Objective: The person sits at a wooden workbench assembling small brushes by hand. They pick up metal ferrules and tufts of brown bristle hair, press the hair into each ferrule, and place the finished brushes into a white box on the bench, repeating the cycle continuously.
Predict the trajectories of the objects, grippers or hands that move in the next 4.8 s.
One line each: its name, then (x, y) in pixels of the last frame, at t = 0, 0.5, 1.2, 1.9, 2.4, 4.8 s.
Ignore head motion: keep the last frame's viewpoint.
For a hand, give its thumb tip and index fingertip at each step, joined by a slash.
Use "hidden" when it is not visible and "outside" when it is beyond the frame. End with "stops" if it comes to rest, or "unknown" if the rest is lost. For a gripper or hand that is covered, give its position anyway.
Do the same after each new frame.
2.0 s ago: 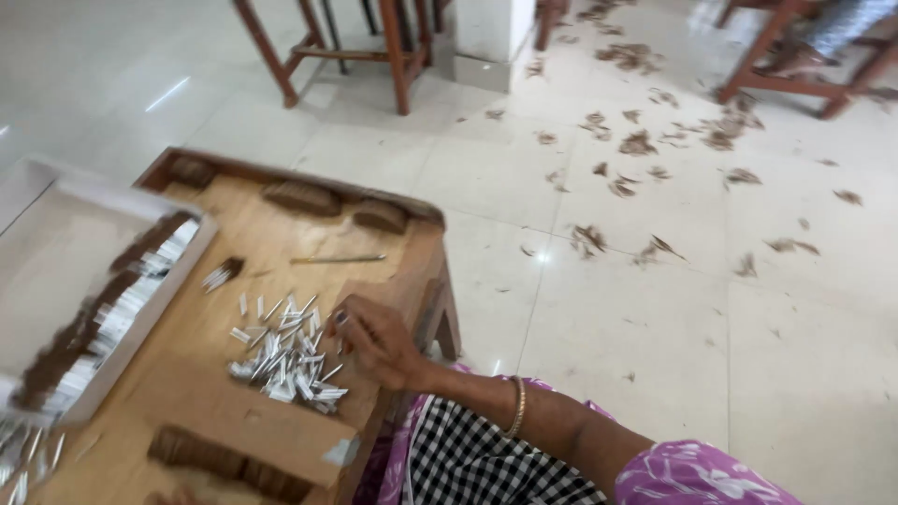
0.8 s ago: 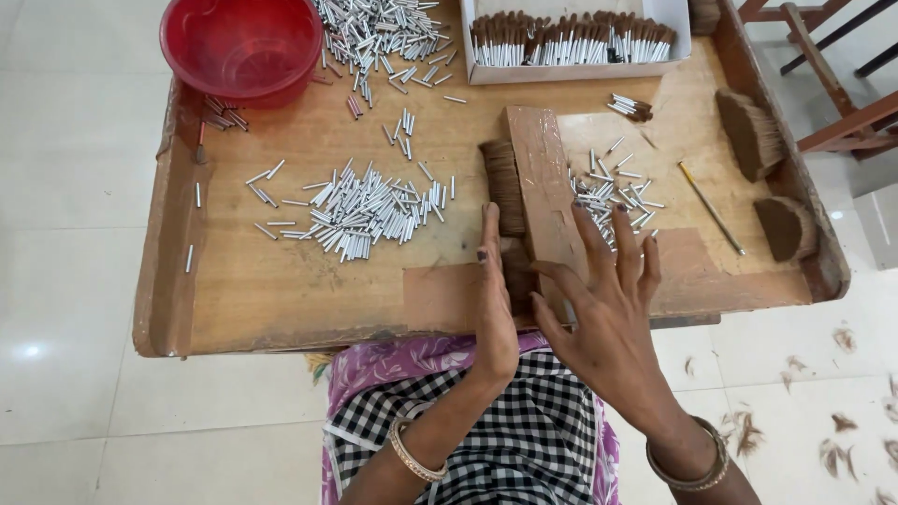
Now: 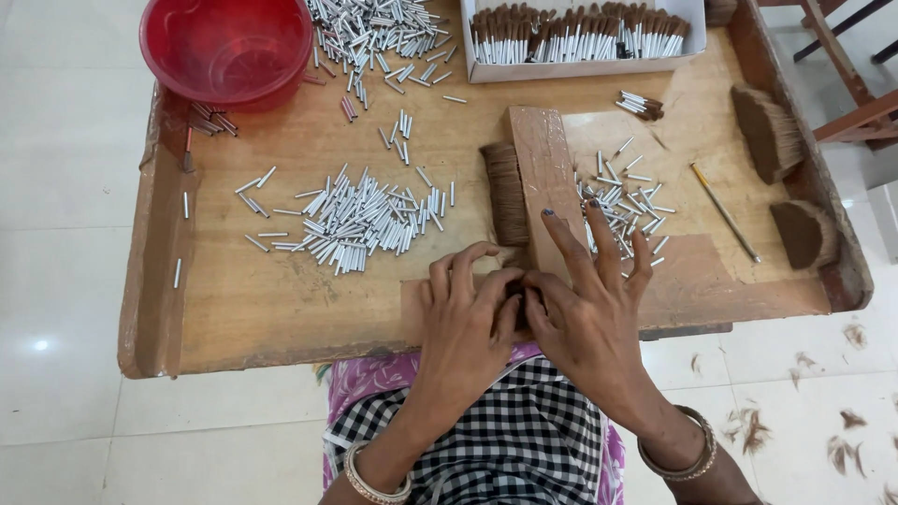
tuft of brown bristle hair: hidden (539, 297) (526, 313) (523, 309) (525, 325) hidden
small silver metal ferrule: hidden hidden hidden (472, 268) (512, 323) hidden
left hand: (513, 302)/(515, 271) (535, 292)/(531, 275) (524, 315)/(520, 309) (459, 271)/(457, 263) (506, 317)/(498, 318) unknown
right hand: (531, 298)/(531, 284) (551, 307)/(560, 293) (560, 306)/(546, 299) (545, 312)/(537, 306) (543, 315)/(536, 312) (571, 363)/(567, 373)

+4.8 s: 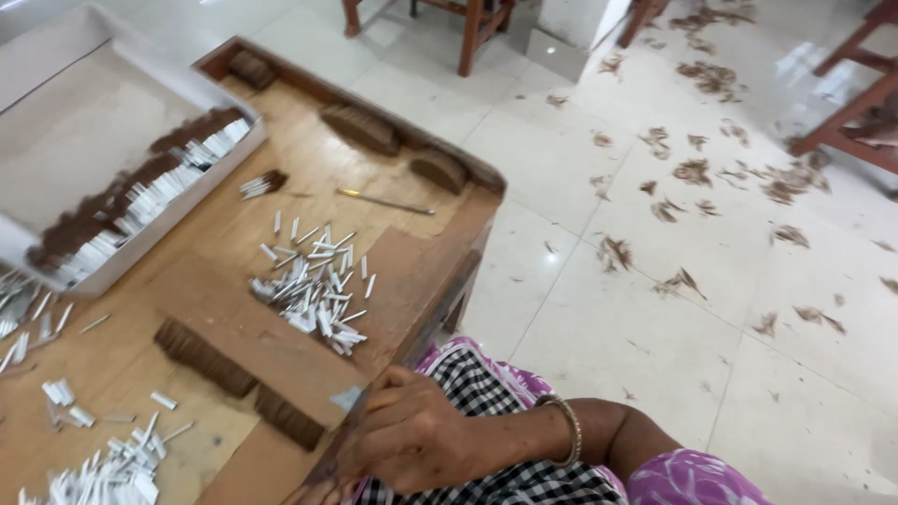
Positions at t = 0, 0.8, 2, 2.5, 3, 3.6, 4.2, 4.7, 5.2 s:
tuft of brown bristle hair: hidden hidden (272, 470) (248, 451) (238, 475) outside outside outside outside
right hand: (354, 463)/(353, 479) (271, 446)/(255, 435) (286, 449)/(254, 449) (256, 436)/(247, 424) (261, 464)/(242, 459) outside (230, 495)/(171, 480) (219, 485)/(205, 493) (248, 493)/outside

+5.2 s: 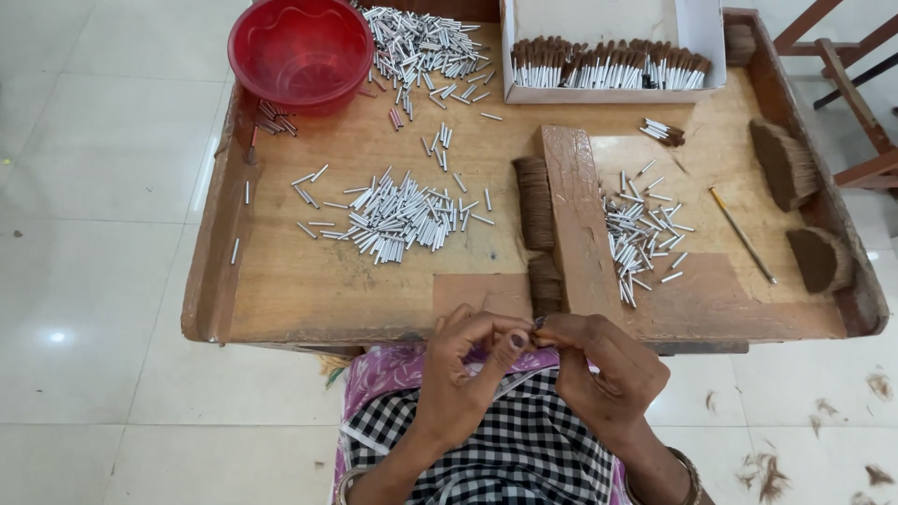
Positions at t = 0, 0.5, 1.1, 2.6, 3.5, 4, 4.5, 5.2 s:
tuft of brown bristle hair: (537, 334) (571, 317) (556, 327) (622, 312) hidden hidden hidden hidden
small silver metal ferrule: hidden hidden (545, 326) (602, 306) hidden hidden hidden hidden
left hand: (520, 332)/(523, 332) (497, 243)/(499, 225) (537, 319)/(530, 319) (535, 334)/(533, 311) (555, 309)/(554, 287) (567, 327)/(566, 323) (516, 275)/(510, 261) (543, 323)/(549, 315)
right hand: (568, 326)/(554, 321) (598, 321)/(582, 307) (566, 328)/(566, 321) (622, 313)/(617, 311) (579, 323)/(587, 312) (604, 327)/(593, 316) (597, 322)/(582, 316) (589, 331)/(590, 323)

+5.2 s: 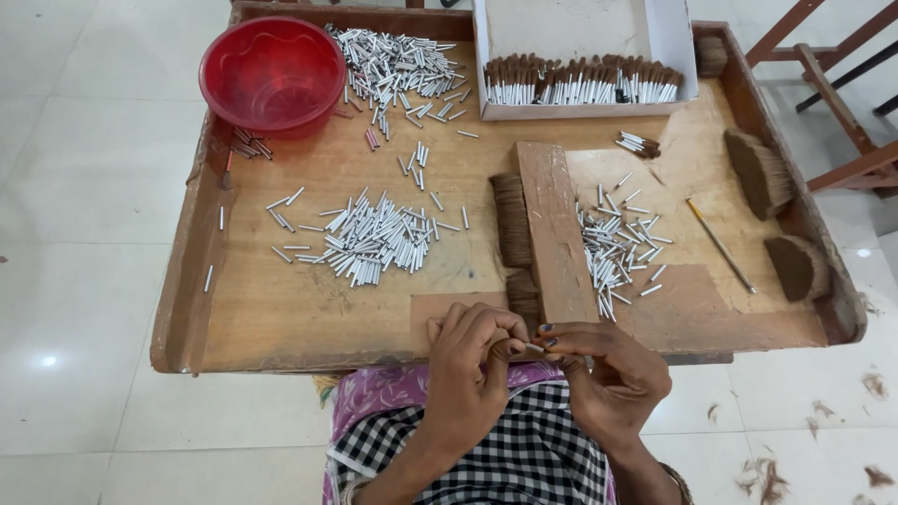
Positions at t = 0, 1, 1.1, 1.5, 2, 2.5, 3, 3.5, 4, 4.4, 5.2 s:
tuft of brown bristle hair: (543, 346) (528, 346) (531, 349) (577, 331) hidden hidden hidden hidden hidden hidden hidden
small silver metal ferrule: (532, 345) (511, 344) (514, 345) (559, 327) hidden hidden hidden hidden hidden hidden hidden
tuft of brown bristle hair: hidden hidden hidden hidden hidden (536, 338) (537, 348) (547, 338) (529, 331) (532, 354) (521, 354)
small silver metal ferrule: hidden hidden hidden hidden hidden hidden hidden (498, 289) (515, 326) (521, 351) (508, 351)
left hand: (513, 343)/(518, 335) (488, 337)/(489, 337) (489, 337)/(490, 337) (511, 353)/(506, 327) (521, 338)/(516, 302) (522, 328)/(521, 307) (527, 346)/(530, 346) (494, 305)/(494, 294) (497, 321)/(495, 321) (503, 349)/(504, 349) (489, 343)/(486, 346)
right hand: (561, 347)/(560, 339) (537, 353)/(524, 325) (539, 348)/(535, 321) (587, 335)/(582, 325) (536, 322)/(537, 314) (545, 345)/(556, 331) (571, 346)/(556, 337) (575, 336)/(554, 333) (553, 344)/(543, 332) (552, 345)/(542, 343) (528, 360)/(515, 330)

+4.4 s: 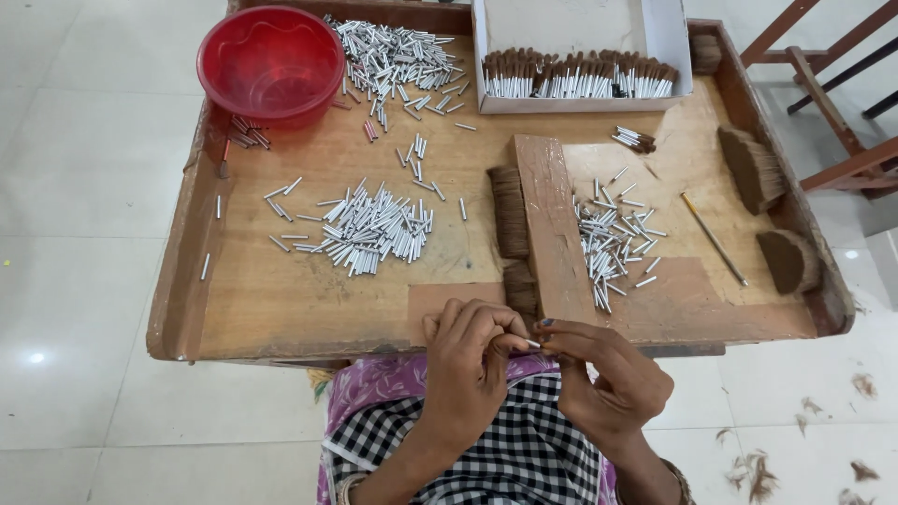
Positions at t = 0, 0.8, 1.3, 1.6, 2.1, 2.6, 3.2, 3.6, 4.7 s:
tuft of brown bristle hair: (543, 345) (532, 344) (529, 363) (553, 368) hidden hidden hidden hidden hidden
small silver metal ferrule: (532, 342) (520, 342) (519, 360) (543, 366) hidden hidden hidden hidden hidden
tuft of brown bristle hair: hidden hidden hidden hidden hidden (553, 335) (553, 343) (528, 331) (527, 345)
left hand: (514, 340)/(516, 339) (500, 333)/(497, 336) (508, 352)/(509, 360) (528, 356)/(522, 349) (530, 343)/(524, 299) (536, 322)/(536, 301) (539, 336)/(545, 341) (505, 330)/(502, 319) (486, 336)/(496, 333)
right hand: (563, 337)/(554, 334) (539, 351)/(528, 320) (549, 360)/(541, 353) (575, 357)/(564, 347) (547, 325)/(551, 315) (561, 338)/(567, 330) (584, 337)/(573, 332) (558, 334)/(541, 329) (540, 341)/(540, 338)

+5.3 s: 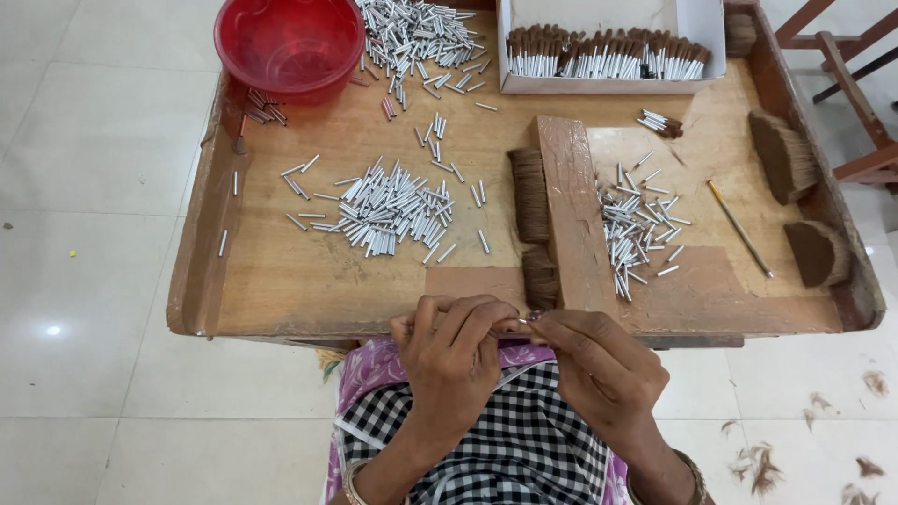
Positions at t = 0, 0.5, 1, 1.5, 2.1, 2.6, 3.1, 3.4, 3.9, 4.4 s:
tuft of brown bristle hair: hidden hidden hidden hidden (564, 322) (548, 338) (542, 329) (533, 329) (533, 340) (535, 336)
left hand: (493, 319)/(503, 309) (497, 322)/(504, 314) (533, 340)/(521, 295) (539, 322)/(537, 285) (558, 328)/(552, 314) (535, 333)/(540, 330) (473, 287)/(466, 275) (500, 322)/(498, 319) (501, 330)/(501, 331) (501, 330)/(500, 326)
right hand: (556, 330)/(544, 311) (560, 333)/(549, 310) (603, 311)/(609, 294) (553, 312)/(557, 302) (572, 332)/(584, 320) (583, 323)/(569, 321) (568, 330)/(551, 323) (552, 335)/(543, 324) (557, 335)/(545, 326) (546, 342)/(533, 322)

